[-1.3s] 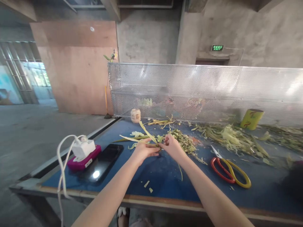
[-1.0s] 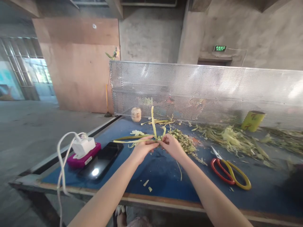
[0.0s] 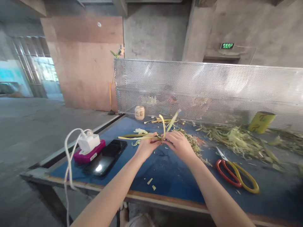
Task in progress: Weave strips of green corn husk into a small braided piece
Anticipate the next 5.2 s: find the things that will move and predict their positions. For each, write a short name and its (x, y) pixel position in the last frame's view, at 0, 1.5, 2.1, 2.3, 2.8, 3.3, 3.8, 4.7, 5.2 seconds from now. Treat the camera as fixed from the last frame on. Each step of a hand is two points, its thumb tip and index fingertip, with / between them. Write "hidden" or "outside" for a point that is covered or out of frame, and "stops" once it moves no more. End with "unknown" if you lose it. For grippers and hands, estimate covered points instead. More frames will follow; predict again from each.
green corn husk braid with loose strips: (161, 139) (160, 139) (161, 140) (161, 140) (165, 138) (164, 139) (164, 140) (166, 147) (166, 147)
left hand: (163, 142)/(162, 134) (163, 139)/(157, 127) (165, 142)/(163, 134) (166, 145)/(163, 135) (167, 143)/(166, 133) (165, 138)/(166, 134) (165, 139)/(166, 136) (166, 144)/(169, 140) (168, 145)/(170, 140)
right hand: (163, 142)/(162, 140) (166, 145)/(158, 148) (167, 145)/(160, 143) (166, 146)/(158, 144) (165, 140)/(163, 136) (166, 140)/(167, 140) (176, 130)/(178, 127) (173, 133)/(178, 139) (172, 134)/(179, 141)

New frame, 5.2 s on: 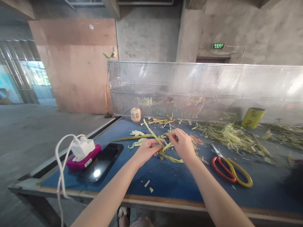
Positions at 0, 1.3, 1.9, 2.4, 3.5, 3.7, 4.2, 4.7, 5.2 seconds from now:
green corn husk braid with loose strips: (162, 148) (164, 146) (160, 144) (161, 144) (155, 140) (155, 140) (154, 140) (150, 139) (157, 138)
left hand: (164, 146)/(166, 141) (164, 145)/(168, 142) (162, 142)/(165, 140) (162, 144)/(166, 141) (158, 141)/(159, 141) (159, 141)/(158, 142) (158, 140)/(157, 141) (149, 136)/(151, 134) (156, 135)/(158, 132)
right hand: (168, 134)/(175, 141) (166, 137)/(174, 143) (162, 145)/(165, 147) (162, 145)/(165, 146) (160, 150)/(152, 146) (161, 147)/(153, 145) (159, 152)/(153, 152) (155, 164)/(152, 167) (171, 130)/(167, 142)

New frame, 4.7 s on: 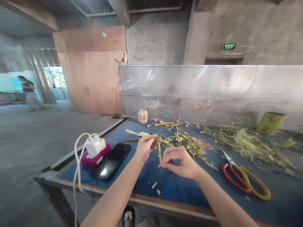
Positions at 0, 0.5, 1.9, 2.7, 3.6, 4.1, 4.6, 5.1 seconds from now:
green corn husk braid with loose strips: (158, 140) (165, 139) (173, 138) (169, 138) (169, 139) (167, 139) (165, 139) (168, 141)
left hand: (157, 138)/(158, 136) (164, 137)/(165, 134) (173, 151)/(152, 130) (163, 135)/(152, 126) (170, 137)/(164, 129) (169, 141)/(157, 128) (169, 140)/(152, 128) (171, 143)/(158, 128)
right hand: (163, 165)/(160, 168) (179, 132)/(174, 144) (171, 138)/(169, 139) (169, 139)/(170, 144) (172, 134)/(171, 136) (170, 138)/(167, 137) (170, 143)/(166, 138) (169, 145)/(167, 146)

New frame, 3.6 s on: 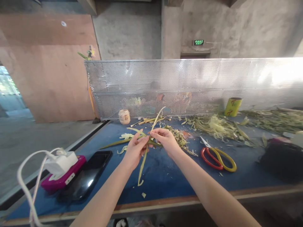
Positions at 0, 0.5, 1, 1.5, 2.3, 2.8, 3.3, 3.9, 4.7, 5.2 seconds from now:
left hand: (150, 136)/(144, 129) (150, 140)/(138, 129) (150, 139)/(133, 129) (152, 141)/(138, 128) (154, 145)/(140, 133) (146, 136)/(134, 127) (149, 138)/(130, 126) (152, 140)/(133, 125) (149, 140)/(131, 125) (151, 141)/(133, 129)
right hand: (151, 133)/(151, 134) (150, 137)/(148, 136) (152, 142)/(147, 138) (150, 144)/(148, 146) (151, 139)/(153, 141) (151, 134)/(151, 142) (153, 131)/(152, 138) (152, 136)/(148, 134) (152, 136)/(151, 141) (152, 138)/(151, 137)

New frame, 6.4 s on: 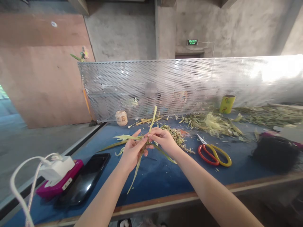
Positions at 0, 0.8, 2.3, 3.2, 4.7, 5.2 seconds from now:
green corn husk braid with loose strips: (148, 138) (142, 139) (147, 138) (146, 137) (148, 139) (145, 141)
left hand: (148, 138)/(139, 129) (142, 138)/(135, 128) (148, 141)/(133, 129) (146, 139)/(133, 128) (148, 144)/(130, 129) (146, 142)/(124, 130)
right hand: (149, 135)/(147, 139) (148, 149)/(142, 150) (149, 135)/(150, 141) (148, 138)/(151, 139) (148, 139)/(156, 148) (150, 145)/(145, 146)

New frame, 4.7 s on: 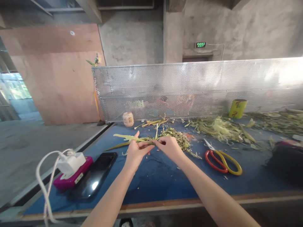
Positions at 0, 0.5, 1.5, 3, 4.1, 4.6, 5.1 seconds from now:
left hand: (154, 145)/(137, 130) (152, 143)/(132, 131) (153, 143)/(138, 130) (155, 147)/(145, 131) (153, 145)/(143, 133) (151, 144)/(141, 134) (151, 144)/(149, 138)
right hand: (155, 141)/(162, 150) (156, 147)/(151, 147) (156, 140)/(161, 143) (153, 144)/(151, 141) (156, 145)/(158, 142) (155, 148)/(154, 150) (154, 148)/(155, 151)

